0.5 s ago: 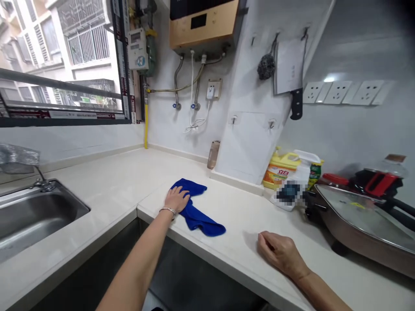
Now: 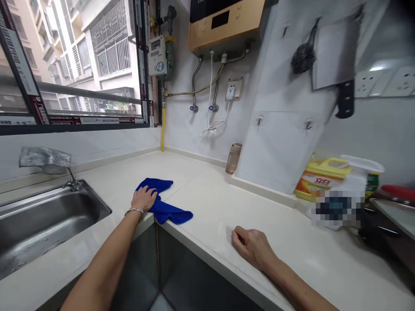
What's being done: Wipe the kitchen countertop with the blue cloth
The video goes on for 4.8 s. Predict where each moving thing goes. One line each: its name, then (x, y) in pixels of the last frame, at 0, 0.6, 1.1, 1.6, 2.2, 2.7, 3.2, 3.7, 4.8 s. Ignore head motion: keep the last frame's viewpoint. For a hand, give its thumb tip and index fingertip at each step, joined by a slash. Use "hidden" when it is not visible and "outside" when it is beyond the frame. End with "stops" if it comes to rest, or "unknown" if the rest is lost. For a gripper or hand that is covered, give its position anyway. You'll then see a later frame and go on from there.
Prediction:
blue cloth: (189, 205) (164, 195) (196, 217) (210, 207) (209, 205) (220, 198) (222, 182) (223, 180) (287, 245)
right hand: (238, 234)/(242, 245) (237, 232)/(243, 244) (235, 230)/(237, 241) (242, 224)/(247, 237) (241, 224)/(246, 238) (238, 228)/(238, 235) (241, 226)/(241, 236) (240, 227)/(242, 236) (290, 213)/(282, 213)

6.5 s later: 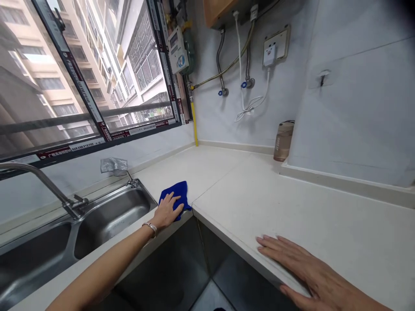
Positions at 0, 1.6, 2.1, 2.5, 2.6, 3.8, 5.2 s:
blue cloth: (176, 199) (167, 177) (159, 179) (198, 168) (215, 165) (294, 208) (181, 196)
left hand: (183, 205)/(180, 198) (173, 176)/(170, 175) (171, 174)/(162, 176) (210, 168)/(201, 167) (227, 167)/(218, 165) (317, 231)/(307, 213) (186, 207)/(184, 199)

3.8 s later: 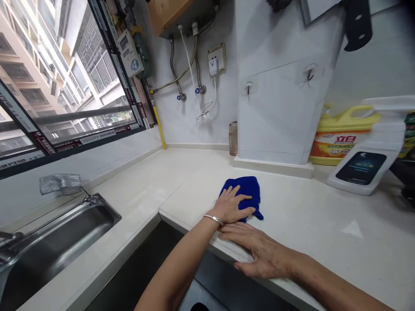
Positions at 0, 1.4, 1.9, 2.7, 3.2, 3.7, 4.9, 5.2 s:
blue cloth: (242, 196) (147, 206) (168, 201) (193, 189) (231, 199) (161, 192) (128, 240) (143, 224)
left hand: (257, 212)/(251, 199) (151, 216)/(151, 208) (170, 205)/(174, 202) (204, 192)/(200, 188) (243, 211)/(241, 200) (167, 195)/(168, 191) (125, 262)/(130, 234) (142, 242)/(146, 220)

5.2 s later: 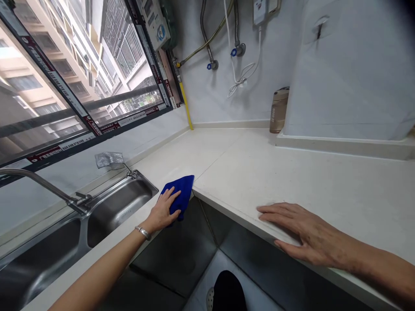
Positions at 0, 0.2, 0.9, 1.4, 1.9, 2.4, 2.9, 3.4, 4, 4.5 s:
blue cloth: (178, 195) (187, 186) (186, 190) (152, 224) (163, 210) (178, 174) (222, 165) (296, 175) (298, 180) (311, 178)
left hand: (179, 210)/(180, 192) (189, 199)/(190, 183) (182, 206)/(187, 190) (144, 246)/(151, 224) (160, 214)/(164, 203) (178, 173)/(178, 171) (227, 165)/(223, 160) (302, 184)/(295, 172) (310, 191)/(300, 177) (331, 198)/(311, 175)
right hand: (276, 242)/(258, 219) (276, 242)/(258, 218) (279, 244)/(259, 218) (279, 243)/(260, 218) (278, 242)/(259, 216) (278, 237)/(256, 214) (280, 238)/(258, 214) (277, 240)/(259, 217) (274, 231)/(265, 225) (276, 223)/(273, 227)

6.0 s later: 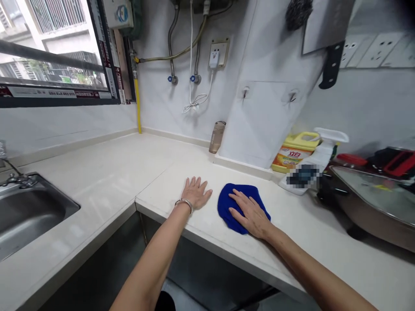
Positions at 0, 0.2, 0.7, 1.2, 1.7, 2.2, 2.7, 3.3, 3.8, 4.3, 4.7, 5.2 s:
blue cloth: (241, 208) (283, 226) (338, 250) (247, 185) (220, 172) (234, 198) (288, 247) (271, 253) (242, 237) (379, 307) outside outside
left hand: (213, 191)/(207, 182) (212, 191)/(206, 182) (212, 191)/(206, 182) (213, 191)/(207, 181) (210, 190)/(206, 181) (205, 188)/(205, 180) (204, 188)/(205, 180) (206, 188)/(205, 180) (205, 185)/(204, 178) (205, 182)/(203, 177) (204, 183)/(202, 176) (203, 182)/(200, 175)
right hand: (231, 208)/(229, 196) (271, 227)/(265, 211) (324, 248)/(317, 230) (234, 184)/(236, 178) (211, 173)/(212, 167) (220, 202)/(222, 190) (278, 256)/(266, 233) (254, 272)/(250, 241) (224, 258)/(223, 234) outside/(353, 297) outside outside

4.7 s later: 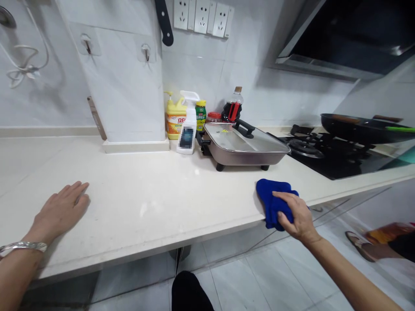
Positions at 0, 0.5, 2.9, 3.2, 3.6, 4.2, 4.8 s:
blue cloth: (276, 202) (262, 186) (281, 196) (229, 198) (203, 174) (198, 175) (170, 169)
right hand: (277, 212)/(272, 195) (250, 185)/(249, 173) (269, 197)/(267, 185) (223, 203)/(218, 187) (195, 178)/(193, 167) (189, 179)/(190, 168) (160, 173)/(163, 162)

